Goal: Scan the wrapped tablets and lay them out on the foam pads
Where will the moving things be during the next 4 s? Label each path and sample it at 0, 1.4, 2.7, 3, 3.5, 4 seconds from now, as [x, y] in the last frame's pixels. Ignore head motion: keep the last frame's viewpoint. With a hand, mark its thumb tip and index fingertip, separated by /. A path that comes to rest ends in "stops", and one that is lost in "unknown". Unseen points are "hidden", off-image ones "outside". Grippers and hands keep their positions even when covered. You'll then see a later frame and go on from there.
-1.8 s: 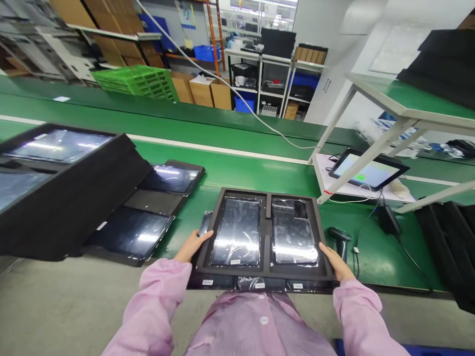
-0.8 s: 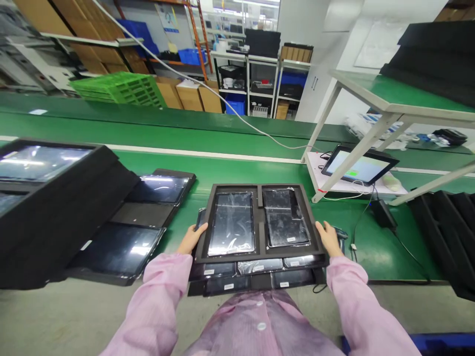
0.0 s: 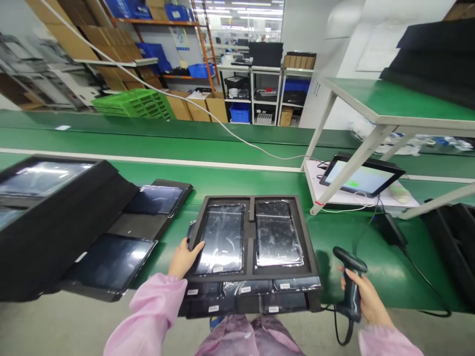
handheld barcode scanner: [351, 280] outside outside outside outside outside
right hand: [341, 267]/[338, 267] [275, 343]/[280, 331] [168, 345]/[188, 326] outside/[189, 340] outside outside

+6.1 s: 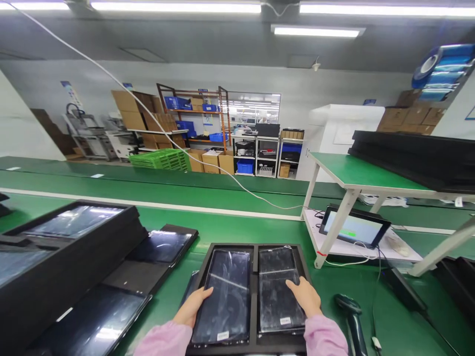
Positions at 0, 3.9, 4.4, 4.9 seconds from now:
wrapped tablet: [225, 295] hidden [246, 313] [260, 315]
wrapped tablet: [281, 290] [269, 323] [264, 297] [264, 273]
right hand: [288, 281]/[293, 283] [281, 298]/[281, 293] [262, 283]/[265, 292] [279, 321]/[276, 301]

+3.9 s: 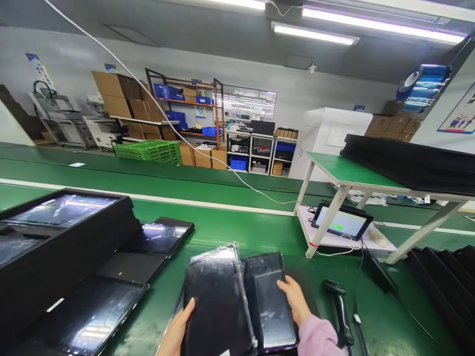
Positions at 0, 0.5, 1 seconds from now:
wrapped tablet: hidden [246, 296] [260, 297]
wrapped tablet: [270, 301] [264, 281] [264, 260]
right hand: [280, 281]/[278, 278] [261, 270]/[263, 279] [278, 300]/[275, 285]

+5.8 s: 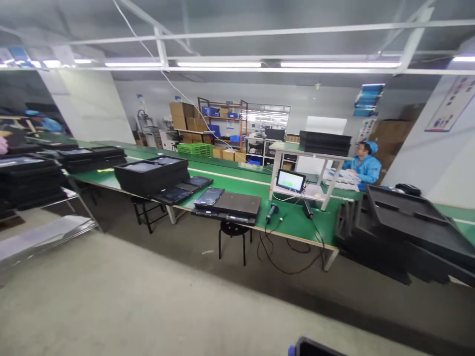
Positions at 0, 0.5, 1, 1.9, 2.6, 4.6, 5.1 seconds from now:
wrapped tablet: [209, 197] [209, 197] [209, 197] [208, 195] [228, 182] stops
flat black foam pad: [232, 203] [232, 203] [232, 203] [231, 201] [243, 182] stops
wrapped tablet: hidden [239, 222] [239, 222] [239, 222] hidden [243, 204] [247, 202]

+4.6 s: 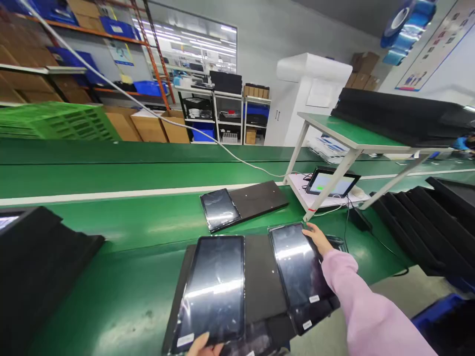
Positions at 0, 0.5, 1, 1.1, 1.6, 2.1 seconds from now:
handheld barcode scanner: [339, 245] [338, 251] [370, 304] [372, 314] [375, 324] outside
wrapped tablet: [299, 265] [306, 259] stops
right hand: [302, 229]/[304, 223] [331, 244]/[338, 240] [364, 300]/[355, 288] [364, 311]/[353, 294] [370, 324]/[357, 302] outside

